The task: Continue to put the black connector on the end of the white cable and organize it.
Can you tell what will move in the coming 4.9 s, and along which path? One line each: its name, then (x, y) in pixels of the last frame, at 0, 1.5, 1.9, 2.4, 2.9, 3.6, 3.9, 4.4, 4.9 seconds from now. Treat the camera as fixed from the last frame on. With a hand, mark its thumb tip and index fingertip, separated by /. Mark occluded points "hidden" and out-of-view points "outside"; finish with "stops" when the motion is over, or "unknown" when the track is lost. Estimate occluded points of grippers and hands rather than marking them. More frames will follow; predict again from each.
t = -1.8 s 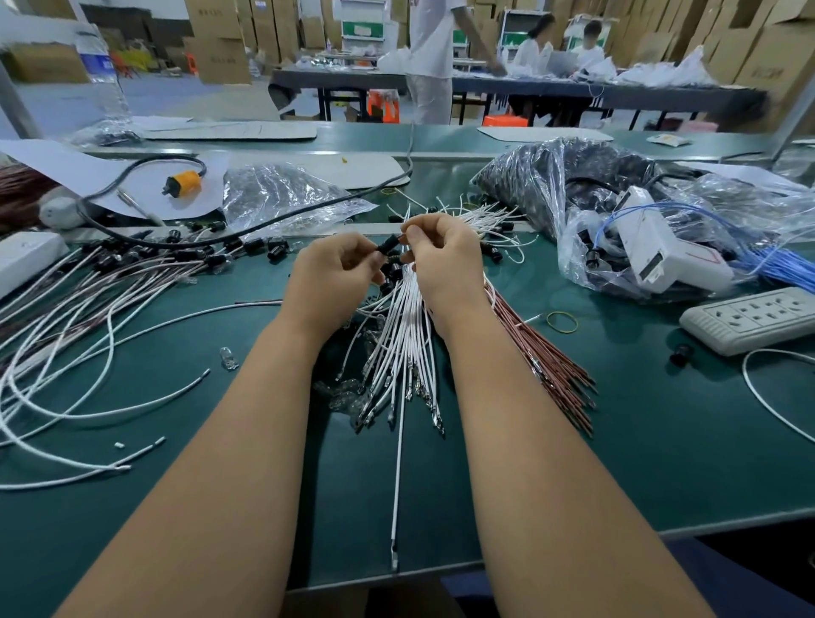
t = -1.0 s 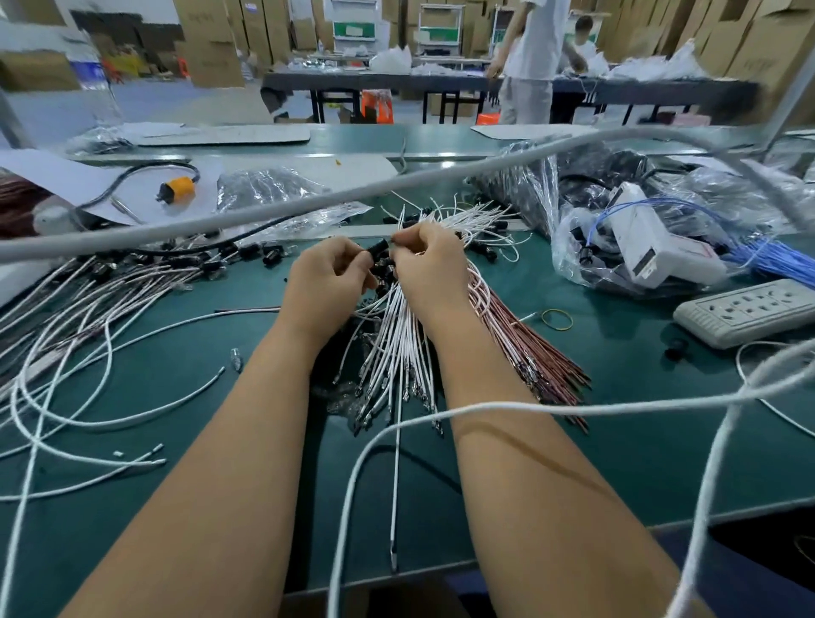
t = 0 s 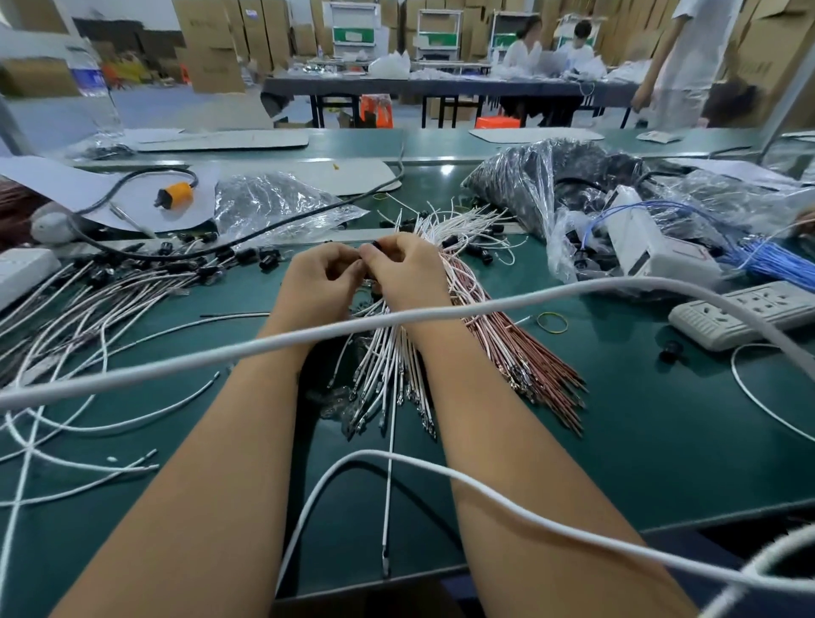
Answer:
white cable with black connector: (365, 251) (298, 211) (303, 215) (329, 228) (338, 233) (344, 223) (370, 243) (372, 255) (374, 257)
left hand: (364, 263)/(370, 265) (300, 229)/(312, 227) (305, 232)/(314, 226) (339, 234)/(343, 229) (346, 235)/(345, 232) (341, 235)/(349, 233) (360, 251)/(369, 258) stops
right hand: (366, 241)/(367, 248) (378, 248)/(373, 233) (334, 289)/(361, 307) (331, 321)/(343, 316) (333, 314)/(329, 312) (363, 263)/(363, 244) (385, 234)/(396, 232) (399, 238)/(395, 236) (400, 242)/(396, 243)

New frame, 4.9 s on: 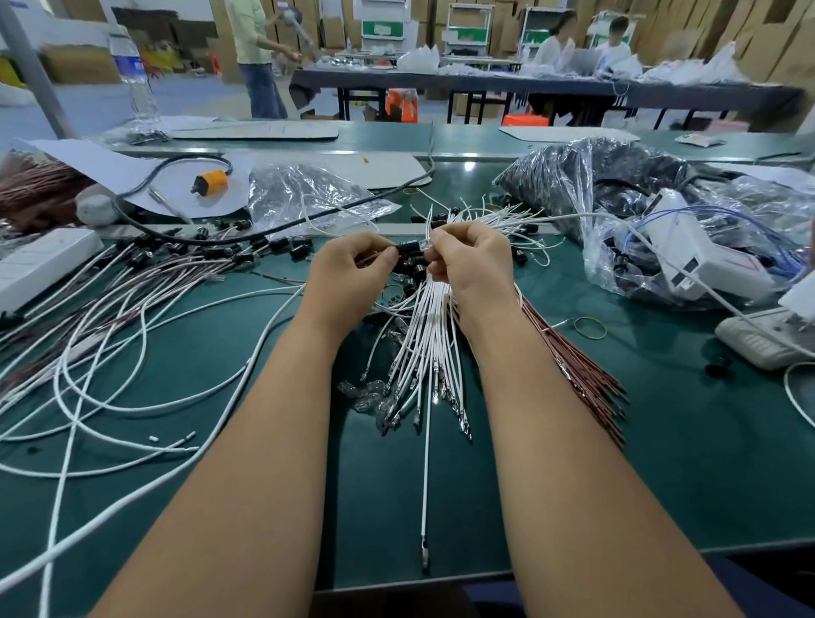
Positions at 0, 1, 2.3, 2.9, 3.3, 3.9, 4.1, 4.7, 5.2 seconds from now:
white cable with black connector: (409, 250) (405, 263) (418, 256) (195, 17) (95, 196) hidden hidden hidden hidden
long white charging cord: (297, 294) (297, 294) (297, 294) (297, 294) (297, 294) (259, 244) (284, 229) (324, 201) (279, 224)
left hand: (393, 250)/(400, 256) (394, 266)/(399, 274) (399, 249)/(406, 267) (95, 32)/(135, 70) (71, 193)/(76, 208) (306, 264)/(300, 269) (307, 261)/(313, 273) (309, 227)/(335, 166) (398, 240)/(413, 245)
right hand: (436, 235)/(432, 236) (421, 251)/(421, 259) (557, 216)/(552, 209) (446, 234)/(436, 211) (425, 249)/(407, 244) (404, 263)/(389, 264) (385, 270)/(366, 265) (411, 255)/(404, 255) (449, 263)/(463, 269)

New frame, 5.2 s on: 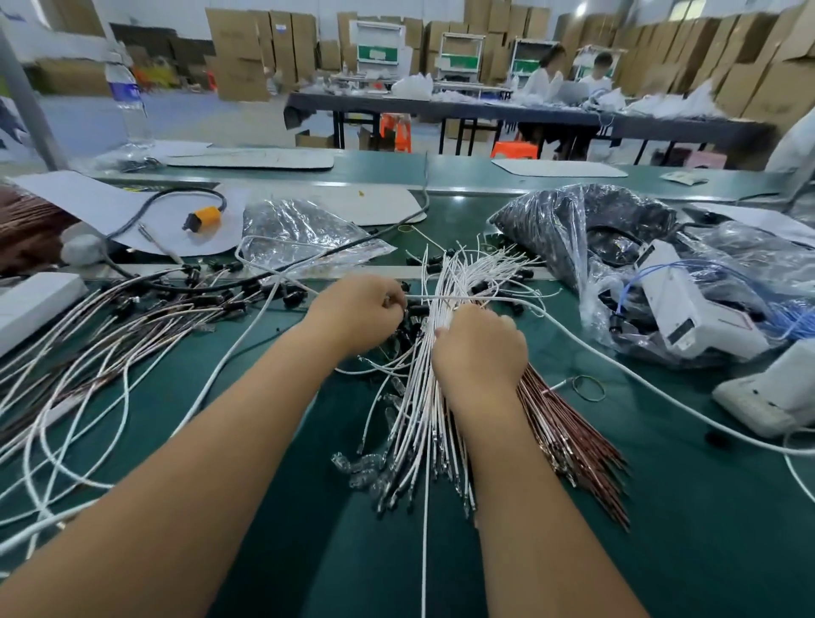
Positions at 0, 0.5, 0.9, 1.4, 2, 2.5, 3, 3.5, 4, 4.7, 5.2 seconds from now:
short white cable: hidden (420, 286) (437, 252) (394, 296) (393, 303) (399, 300) (396, 300) (394, 301) (396, 303) (402, 312) (406, 307)
black connector: hidden hidden hidden hidden hidden hidden hidden (374, 296) (373, 295) (387, 310) (390, 313)
left hand: (392, 299)/(407, 302) (407, 311)/(453, 279) (354, 259)/(367, 289) (367, 289)/(372, 297) (362, 293)/(367, 308) (349, 315)/(344, 298) (356, 287)/(354, 277) (379, 306)/(377, 290) (371, 303)/(369, 289) (378, 307)/(383, 300) (381, 318)/(376, 289)
right hand: (443, 322)/(458, 328) (433, 282)/(422, 283) (531, 267)/(514, 268) (431, 298)/(416, 284) (424, 300)/(418, 306) (422, 300)/(415, 310) (414, 302)/(400, 296) (409, 303)/(397, 297) (417, 303)/(405, 299) (416, 312)/(402, 306) (409, 312)/(402, 290)

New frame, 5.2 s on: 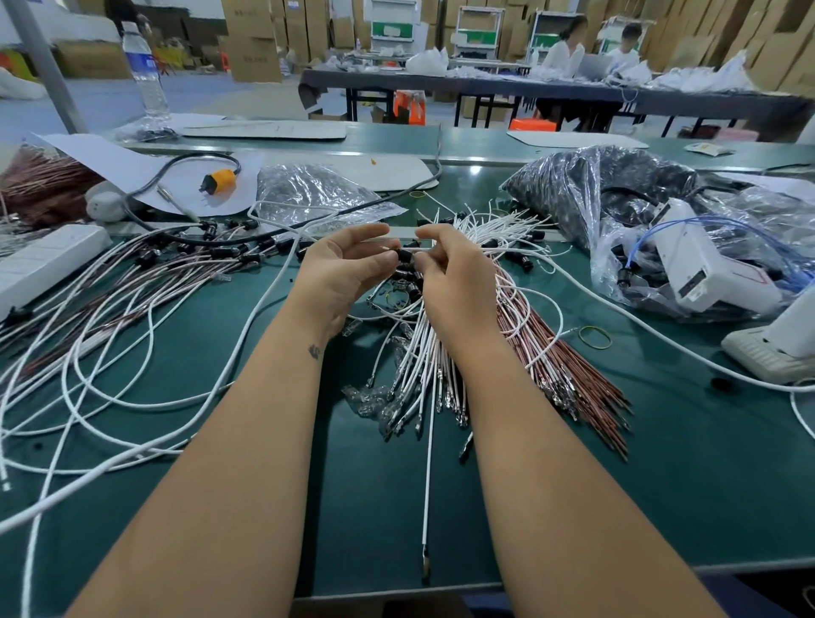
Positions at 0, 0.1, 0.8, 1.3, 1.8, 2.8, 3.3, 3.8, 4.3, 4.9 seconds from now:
short white cable: (419, 250) (417, 250) (412, 249) (399, 257) (397, 256) (382, 248) (386, 244) (392, 246) (401, 248) (458, 249)
black connector: (404, 256) (404, 256) (430, 253) (423, 261) (431, 257) (403, 246) (408, 241) (415, 241) (416, 244) (433, 253)
left hand: (394, 260)/(390, 232) (394, 260)/(390, 232) (347, 236)/(368, 206) (366, 254)/(381, 242) (360, 257)/(377, 243) (386, 249)/(392, 244) (393, 241)/(399, 237) (402, 249)/(405, 245) (402, 251)/(418, 240) (422, 248)/(423, 254)
right hand: (422, 255)/(415, 234) (419, 256)/(411, 235) (439, 255)/(433, 249) (438, 269)/(428, 259) (443, 262)/(436, 258) (437, 239)/(426, 233) (444, 233)/(436, 234) (431, 235)/(428, 235) (427, 232)/(419, 236) (512, 252)/(494, 251)

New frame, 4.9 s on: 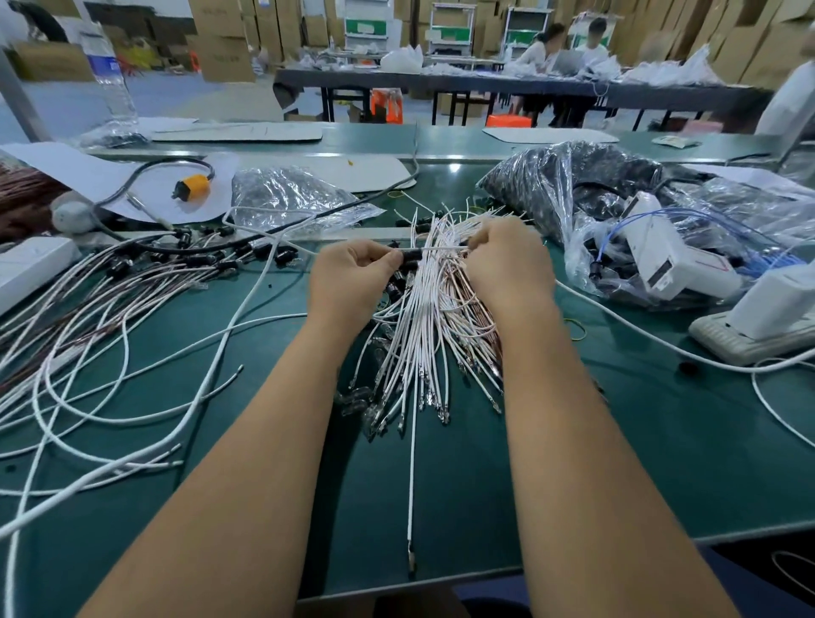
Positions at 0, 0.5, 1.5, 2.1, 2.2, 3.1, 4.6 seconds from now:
short white cable: (436, 250) (410, 272) (363, 256) (369, 254) (371, 255) (370, 263) (370, 250)
black connector: (411, 255) (426, 276) (381, 251) (387, 249) (389, 252) (389, 258) (394, 245)
brown wire: hidden hidden (534, 316) (528, 309) (530, 308) (520, 282) (505, 297)
left hand: (400, 250)/(402, 256) (414, 267)/(415, 276) (366, 246)/(371, 259) (372, 245)/(375, 256) (375, 246)/(378, 256) (376, 248)/(380, 263) (381, 254)/(384, 247)
right hand: (489, 251)/(472, 250) (502, 290)/(510, 292) (439, 242)/(428, 241) (428, 247)/(418, 250) (430, 247)/(419, 249) (426, 264)/(406, 258) (427, 258)/(412, 225)

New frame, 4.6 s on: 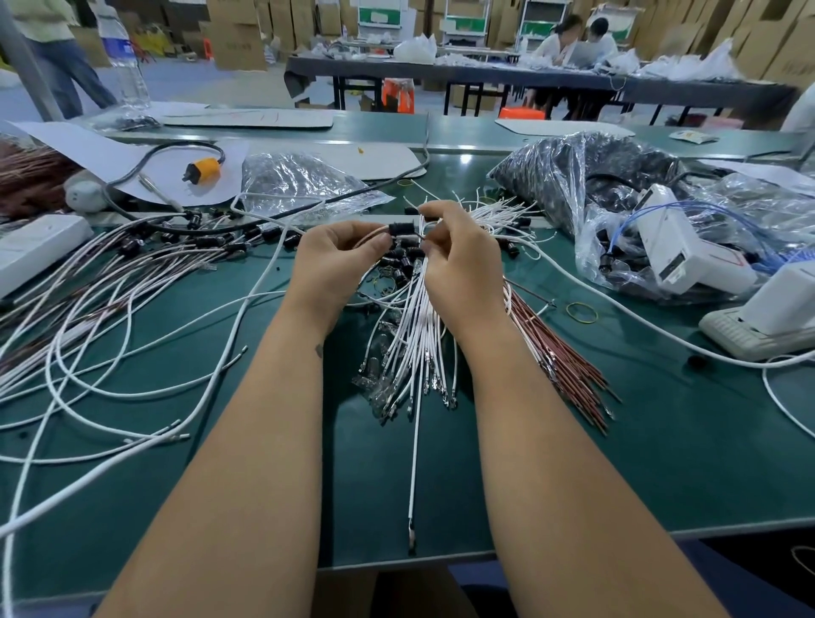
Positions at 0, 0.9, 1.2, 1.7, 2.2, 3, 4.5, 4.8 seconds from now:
short white cable: (378, 233) (387, 245) (368, 240) (390, 241) (394, 251) (373, 255) (384, 251) (393, 250)
black connector: (402, 229) (419, 242) (424, 239) (408, 240) (415, 244) (401, 253) (412, 240) (411, 242)
brown wire: (513, 284) (390, 239) (370, 236) (387, 238) (392, 248) (371, 253) (380, 254) (389, 252)
left hand: (390, 238)/(393, 230) (368, 243)/(364, 248) (323, 241)/(322, 231) (384, 243)/(389, 244) (403, 246)/(400, 245) (386, 248)/(387, 242) (400, 253)/(400, 246) (400, 250)/(407, 255)
right hand: (436, 244)/(422, 210) (427, 239)/(422, 232) (436, 238)/(426, 231) (414, 235)/(409, 232) (420, 242)/(412, 242) (403, 255)/(396, 245) (430, 234)/(425, 234) (445, 234)/(437, 228)

